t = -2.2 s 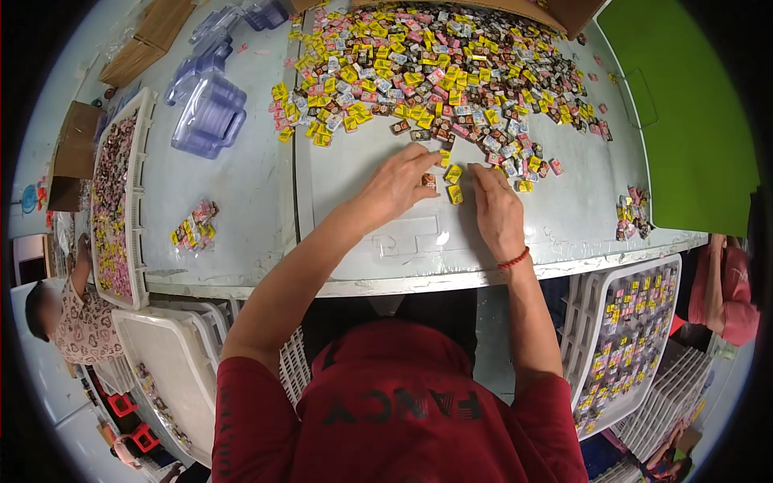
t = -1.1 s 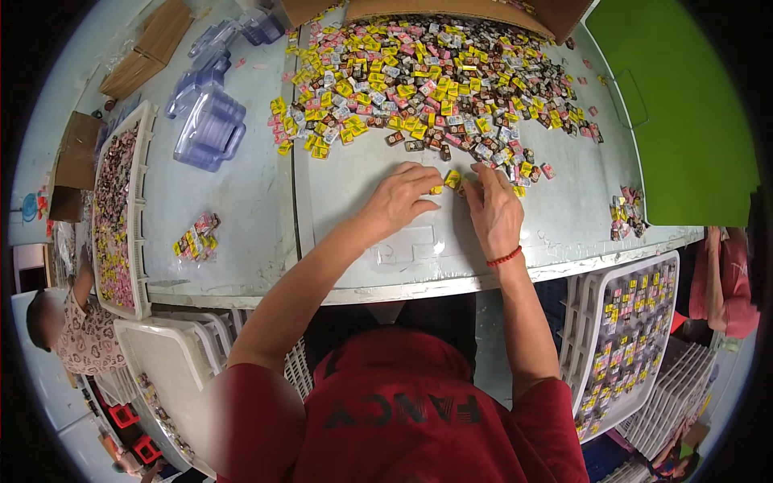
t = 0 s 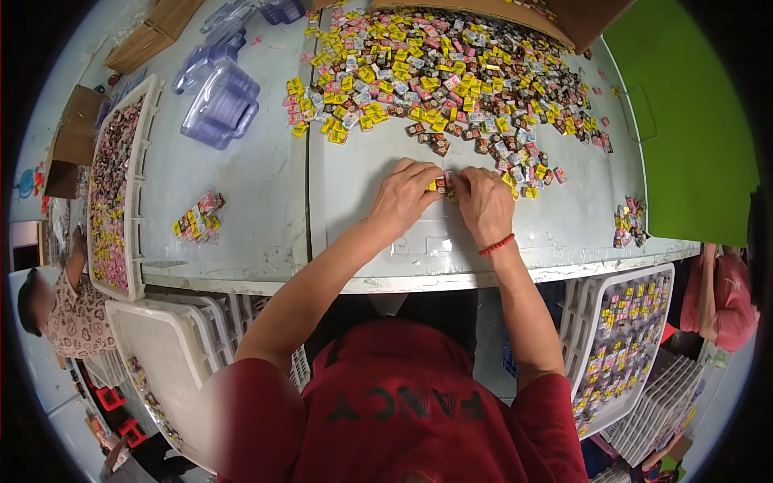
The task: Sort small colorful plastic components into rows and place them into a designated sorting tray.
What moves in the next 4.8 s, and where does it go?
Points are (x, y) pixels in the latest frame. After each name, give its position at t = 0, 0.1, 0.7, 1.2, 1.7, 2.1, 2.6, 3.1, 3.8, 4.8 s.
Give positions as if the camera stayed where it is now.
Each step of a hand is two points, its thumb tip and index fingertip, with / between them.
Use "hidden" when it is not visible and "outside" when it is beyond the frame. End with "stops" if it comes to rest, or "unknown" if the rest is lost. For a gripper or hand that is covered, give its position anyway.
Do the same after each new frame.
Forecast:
clear plastic blister tray: (420, 245) (420, 245) (420, 245) (420, 245) (420, 245) (420, 245) (420, 245) (420, 245) (420, 245) (450, 275)
small white printed piece: hidden hidden hidden hidden hidden hidden (387, 175) hidden hidden (399, 190)
small black printed piece: hidden hidden hidden hidden hidden hidden (550, 153) (449, 210) (477, 201) (486, 192)
left hand: (435, 197)/(438, 172) (433, 200)/(436, 177) (426, 147)/(433, 128) (392, 160)/(395, 147) (498, 166)/(511, 158) (506, 163)/(518, 153) (393, 185)/(391, 167) (416, 193)/(414, 171) (434, 204)/(443, 169) (452, 309)/(462, 282)
right hand: (457, 177)/(464, 179) (456, 180)/(464, 182) (458, 164)/(461, 153) (535, 167)/(537, 163) (568, 173)/(569, 166) (547, 165)/(552, 163) (541, 154)/(548, 150) (455, 211)/(454, 199) (481, 203)/(484, 190) (490, 197)/(494, 185)

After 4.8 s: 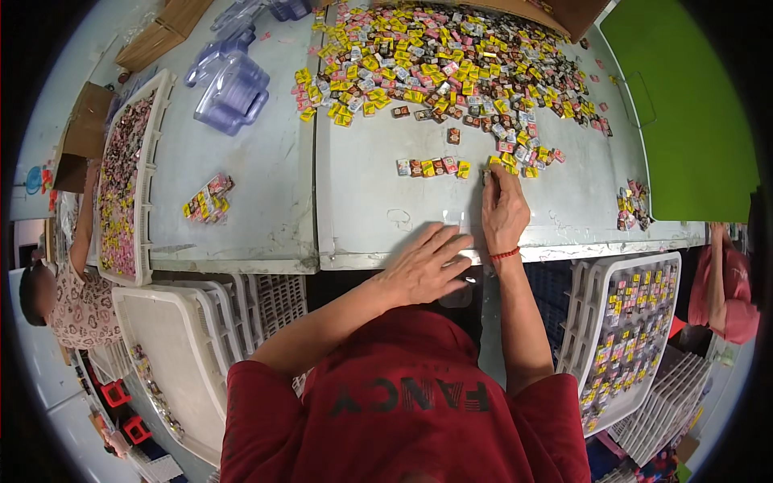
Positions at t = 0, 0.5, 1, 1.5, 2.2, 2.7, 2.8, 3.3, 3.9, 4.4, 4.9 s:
clear plastic blister tray: (454, 256) (362, 216) (386, 216) (400, 204) (403, 211) stops
small brown printed piece: (415, 168) (415, 168) (415, 168) (415, 168) (417, 169) (419, 169) (418, 170) (405, 172) (365, 182) hidden hidden
small yellow printed piece: (428, 168) (428, 168) (428, 168) (428, 168) (428, 168) (430, 169) (429, 170) (418, 173) (387, 194) (391, 190) (397, 189)
small brown printed piece: (438, 167) (438, 167) (438, 167) (438, 167) (438, 167) (442, 168) (440, 168) (430, 178) (401, 202) stops
small pink printed piece: (451, 164) (451, 164) (451, 164) (451, 164) (451, 164) (452, 165) (450, 165) (443, 180) (421, 195) (410, 201) (411, 201)
small yellow printed piece: (464, 169) (464, 169) (464, 169) (464, 169) (466, 171) (463, 167) (459, 167) (446, 179) (429, 197) (426, 199) (424, 202)
small black printed piece: (488, 173) (484, 178) (480, 184) stops
left hand: (457, 290)/(467, 262) (371, 277)/(368, 209) (398, 249)/(400, 227) (374, 237)/(389, 218) (407, 180)/(408, 156) (421, 183)/(425, 156) (422, 184)/(427, 157) (408, 184)/(412, 165) (369, 196)/(373, 180) (378, 198)/(382, 186) (383, 204)/(391, 178)
right hand: (492, 177)/(496, 166) (486, 181)/(490, 171) (470, 205)/(477, 189) (461, 222)/(468, 204) (470, 184)/(476, 160) (463, 178)/(464, 153) (461, 179)/(459, 153) (448, 189)/(451, 170) (422, 209)/(430, 192) (421, 213)/(423, 193) (423, 215)/(428, 198)

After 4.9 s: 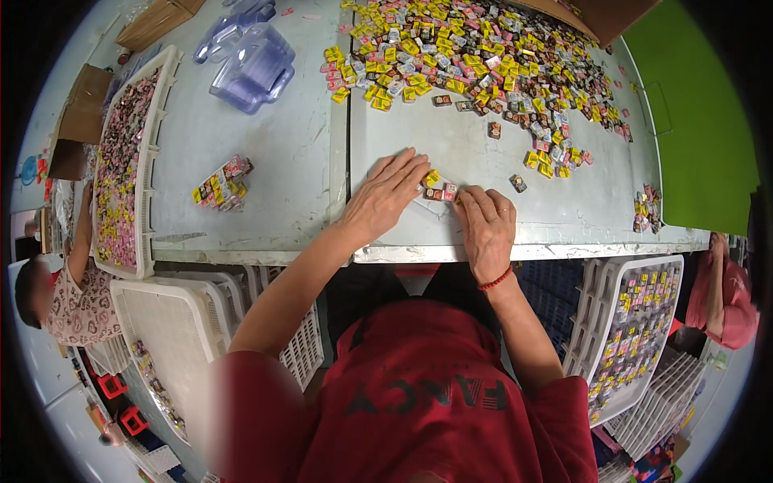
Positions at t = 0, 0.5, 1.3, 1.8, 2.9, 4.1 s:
small yellow printed piece: (467, 194) (464, 196) (468, 193) (471, 192) (465, 187) (464, 177)
small black printed piece: (518, 182) (518, 182) (518, 182) (518, 182) (480, 185) (476, 182)
left hand: (415, 194)/(426, 168) (422, 204)/(431, 182) (439, 193)/(441, 180) (438, 191)/(436, 181) (452, 216)/(459, 176) (454, 191)/(458, 179)
right hand: (458, 206)/(465, 190) (461, 201)/(466, 183) (459, 196)/(461, 182) (466, 199)/(468, 182) (485, 191)/(491, 182) (476, 188)/(484, 180)

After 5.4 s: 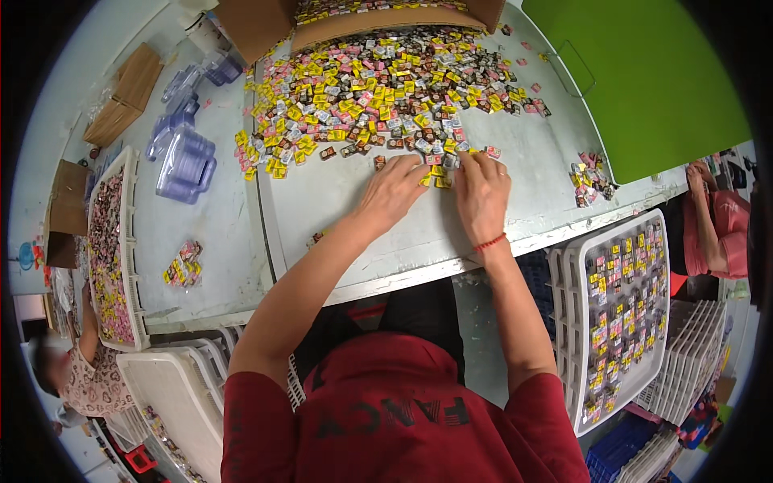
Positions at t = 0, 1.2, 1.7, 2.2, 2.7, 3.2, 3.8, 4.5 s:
small yellow printed piece: (425, 180) (416, 191) (417, 192) (419, 196) (420, 194) (420, 193) (310, 198) (291, 239)
left hand: (418, 190)/(421, 172) (399, 197)/(398, 186) (410, 200)/(417, 183) (416, 206)/(418, 192) (417, 202)/(418, 191) (416, 202)/(416, 192) (315, 209)/(309, 197) (293, 248)/(289, 239)
right hand: (464, 172)/(466, 156) (442, 198)/(445, 184) (440, 200)/(438, 185) (470, 195)/(472, 185) (487, 179)/(490, 171) (455, 163)/(456, 152) (372, 150)/(375, 146) (382, 162)/(381, 153)

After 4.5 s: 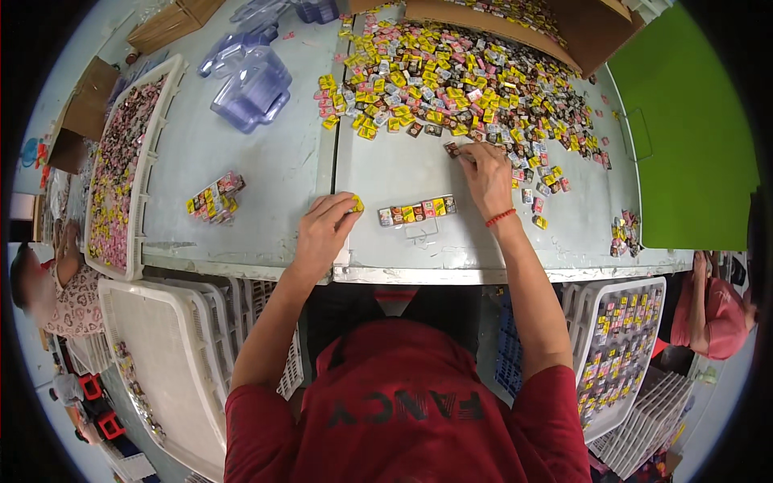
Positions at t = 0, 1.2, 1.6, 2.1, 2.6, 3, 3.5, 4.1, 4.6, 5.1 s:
clear plastic blister tray: (417, 214) (417, 214) (417, 214) (417, 214) (423, 216) (423, 213) (421, 212) (408, 216) (385, 211) (221, 191)
small brown printed piece: (397, 215) (397, 215) (397, 215) (397, 215) (397, 215) (397, 215) (397, 215) (377, 211) (360, 206) (202, 196)
small yellow printed piece: (408, 214) (408, 214) (408, 214) (408, 214) (407, 211) (408, 210) (408, 210) (389, 210) (376, 206) (213, 189)
small brown printed piece: (419, 211) (419, 211) (419, 211) (419, 211) (418, 210) (419, 208) (420, 208) (412, 211) (387, 207) (219, 185)
small pink printed piece: (429, 209) (429, 209) (429, 209) (429, 209) (428, 207) (429, 204) (430, 205) (422, 211) (400, 209) (227, 179)
small yellow printed piece: (440, 206) (440, 206) (440, 206) (440, 206) (440, 205) (439, 203) (440, 202) (433, 210) (411, 210) (234, 175)
small white printed piece: (385, 216) hidden hidden hidden hidden hidden hidden hidden (349, 204) (188, 205)
small black printed piece: (451, 204) (451, 204) (451, 204) (451, 204) (450, 202) (451, 201) (448, 200) (442, 210) (421, 212) (241, 169)
small white printed piece: hidden hidden hidden hidden (408, 225) (411, 224) (411, 226) (399, 227) (373, 223) (219, 203)
small yellow printed piece: (356, 204) (420, 224) (418, 226) (417, 224) (418, 225) (421, 223) (423, 224) (410, 227) (385, 224) (228, 198)
small brown printed piece: (453, 150) (430, 221) (428, 220) (427, 224) (428, 223) (431, 222) (435, 221) (422, 228) (397, 226) (235, 194)
left hand: (355, 214)/(353, 203) (417, 236)/(417, 225) (416, 238)/(415, 226) (409, 239)/(411, 224) (409, 236)/(404, 232) (409, 237)/(407, 231) (398, 242)/(394, 222) (366, 215)/(363, 199) (342, 207)/(336, 191) (193, 205)/(187, 198)
right hand: (464, 158)/(466, 150) (435, 234)/(433, 222) (432, 232)/(433, 223) (434, 236)/(431, 221) (439, 240)/(432, 223) (440, 242)/(432, 225) (449, 230)/(451, 214) (450, 217)/(454, 199) (426, 214)/(424, 205) (246, 164)/(249, 161)

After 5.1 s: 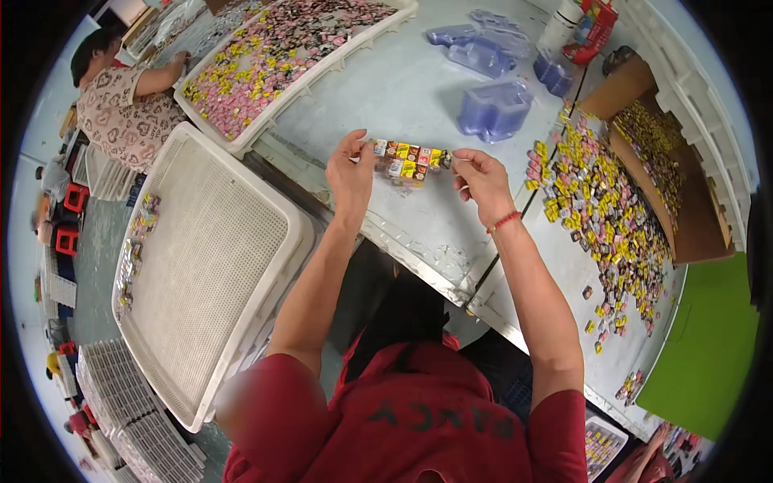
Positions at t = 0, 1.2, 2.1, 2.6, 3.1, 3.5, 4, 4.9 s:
clear plastic blister tray: (408, 159) (397, 168) (430, 189) (453, 206) (481, 233) (479, 234) stops
stack of filled blister trays: (403, 175) (405, 175) (447, 208) (472, 241) (484, 255) (479, 250) stops
small brown printed piece: (391, 149) hidden hidden (443, 182) (475, 210) (474, 215) (473, 222) (469, 224)
small yellow printed piece: (402, 151) hidden hidden (450, 193) (481, 222) (480, 226) (481, 232) (477, 232)
small brown printed piece: (413, 153) hidden hidden (457, 204) (487, 234) (485, 236) stops
small pink printed piece: (424, 156) hidden hidden (462, 214) (491, 245) stops
small yellow printed piece: (435, 158) hidden hidden (467, 225) (496, 255) stops
small white printed piece: (380, 147) hidden (414, 162) (441, 171) (471, 196) (469, 203) (466, 212) (461, 215)
small black printed piece: (446, 159) hidden hidden hidden (499, 267) hidden hidden hidden
left hand: (369, 147)/(363, 134) (382, 181)/(398, 186) (412, 177)/(424, 185) (436, 196)/(448, 195) (468, 224)/(473, 218) (470, 230)/(472, 223) (473, 236)/(472, 228) (468, 238)/(462, 229)
right hand: (455, 161)/(452, 158) (386, 156)/(414, 161) (435, 174)/(433, 181) (479, 196)/(468, 186) (506, 264)/(514, 253) (502, 260)/(504, 257) (507, 262)/(514, 252) (502, 268)/(512, 261)

